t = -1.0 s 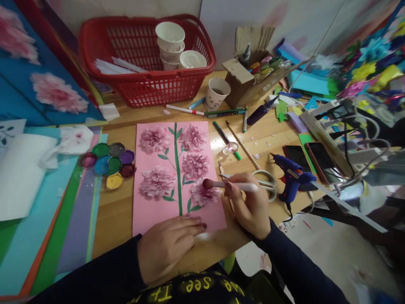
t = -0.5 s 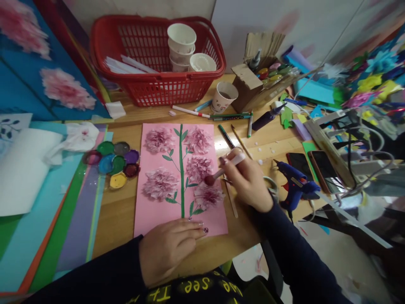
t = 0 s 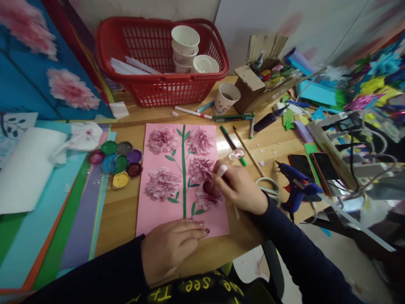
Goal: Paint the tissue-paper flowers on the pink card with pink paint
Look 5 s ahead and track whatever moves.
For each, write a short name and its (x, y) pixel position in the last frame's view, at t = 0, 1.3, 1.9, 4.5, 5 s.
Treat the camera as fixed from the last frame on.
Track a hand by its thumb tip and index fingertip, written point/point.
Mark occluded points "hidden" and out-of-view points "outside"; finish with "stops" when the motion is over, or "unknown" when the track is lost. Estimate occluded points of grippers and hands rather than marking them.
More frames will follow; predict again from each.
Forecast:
white-handled makeup brush: (216, 177) (224, 174) (210, 203) (241, 226) (234, 218)
right hand: (217, 171)/(223, 179) (219, 170)/(222, 179) (205, 205)/(207, 211) (237, 222)/(233, 228) (230, 219)/(226, 220)

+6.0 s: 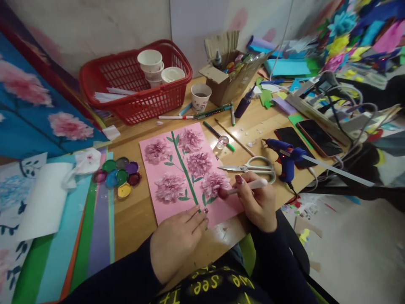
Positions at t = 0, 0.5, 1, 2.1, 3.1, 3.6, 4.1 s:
white-handled makeup brush: (242, 187) (237, 177) (237, 186) (228, 177) (230, 184) (254, 184) (233, 185)
left hand: (200, 228)/(207, 222) (199, 228)/(207, 221) (200, 228)/(208, 220) (201, 227)/(209, 221) (198, 223)/(207, 218) stops
right hand: (236, 180)/(234, 190) (233, 174)/(232, 182) (233, 182)/(233, 190) (225, 174)/(227, 183) (223, 177)/(231, 190) (240, 162)/(259, 182) (227, 174)/(234, 194)

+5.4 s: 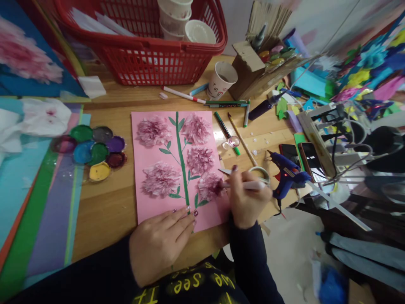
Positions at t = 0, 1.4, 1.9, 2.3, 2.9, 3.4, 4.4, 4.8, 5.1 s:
white-handled makeup brush: (239, 185) (239, 207) (222, 165) (199, 171) (192, 130) (207, 131) (170, 201) (165, 265) (164, 260)
left hand: (188, 229)/(196, 222) (187, 237)/(197, 228) (187, 239)/(197, 228) (186, 237)/(195, 225) (189, 232)/(195, 225) (190, 229)/(196, 221) (191, 229)/(195, 220) unknown
right hand: (236, 170)/(234, 192) (232, 197)/(223, 203) (214, 158)/(209, 169) (197, 154)/(199, 168) (186, 109)/(193, 129) (199, 118)/(205, 136) (152, 196)/(163, 203) (145, 259)/(144, 253) (147, 264)/(141, 255)

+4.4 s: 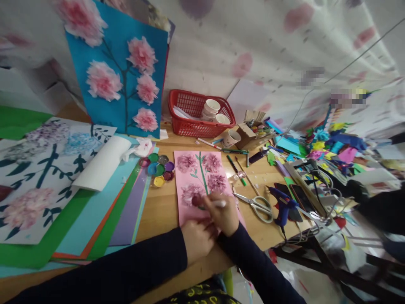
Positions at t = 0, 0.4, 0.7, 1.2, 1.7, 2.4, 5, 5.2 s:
white-handled makeup brush: (209, 202) (214, 234) (212, 232) (203, 222) (273, 185) (231, 200) hidden (263, 190)
small clear paint pot with hinged lid: (239, 176) (239, 176) (239, 176) (239, 176) (239, 176) (202, 214) (168, 171) (168, 172)
right hand: (201, 195)/(202, 206) (205, 224)/(198, 229) (203, 233)/(200, 225) (208, 209)/(208, 215) (253, 183)/(254, 183) (209, 224)/(223, 223) unknown

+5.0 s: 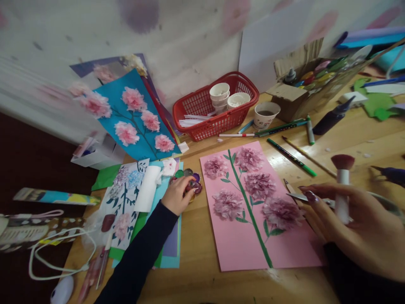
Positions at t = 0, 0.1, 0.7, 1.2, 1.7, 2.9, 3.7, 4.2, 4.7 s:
white-handled makeup brush: hidden (341, 189) (343, 188) (340, 192) (339, 195) (312, 193) (313, 195) (317, 203) (318, 203)
small clear paint pot with hinged lid: (193, 185) (193, 186) (182, 180) (212, 201) (228, 197) (236, 190) (220, 206) (241, 210) (236, 191)
left hand: (192, 189)/(195, 181) (192, 189)/(196, 182) (181, 180)/(183, 177) (214, 204)/(214, 194) (228, 200)/(233, 190) (234, 194)/(238, 185) (218, 210)/(221, 201) (241, 221)/(241, 211) (240, 197)/(240, 190)

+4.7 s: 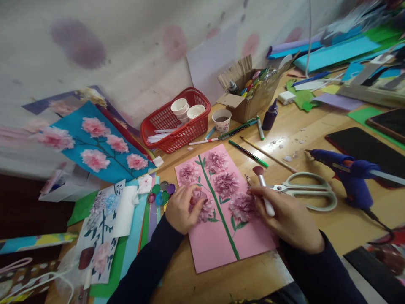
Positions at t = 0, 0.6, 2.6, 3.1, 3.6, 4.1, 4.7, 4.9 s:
white-handled makeup brush: (264, 191) (264, 192) hidden (210, 244) (199, 248) (201, 248) (200, 250) (200, 251)
small clear paint pot with hinged lid: (197, 195) (179, 208) (159, 160) (162, 160) (166, 163) (158, 170) (144, 181) (144, 181)
left hand: (204, 200)/(204, 193) (182, 212)/(182, 202) (154, 158)/(159, 155) (161, 162)/(161, 159) (170, 160)/(169, 155) (165, 186)/(164, 178) (207, 258)/(194, 220) (207, 261)/(196, 222)

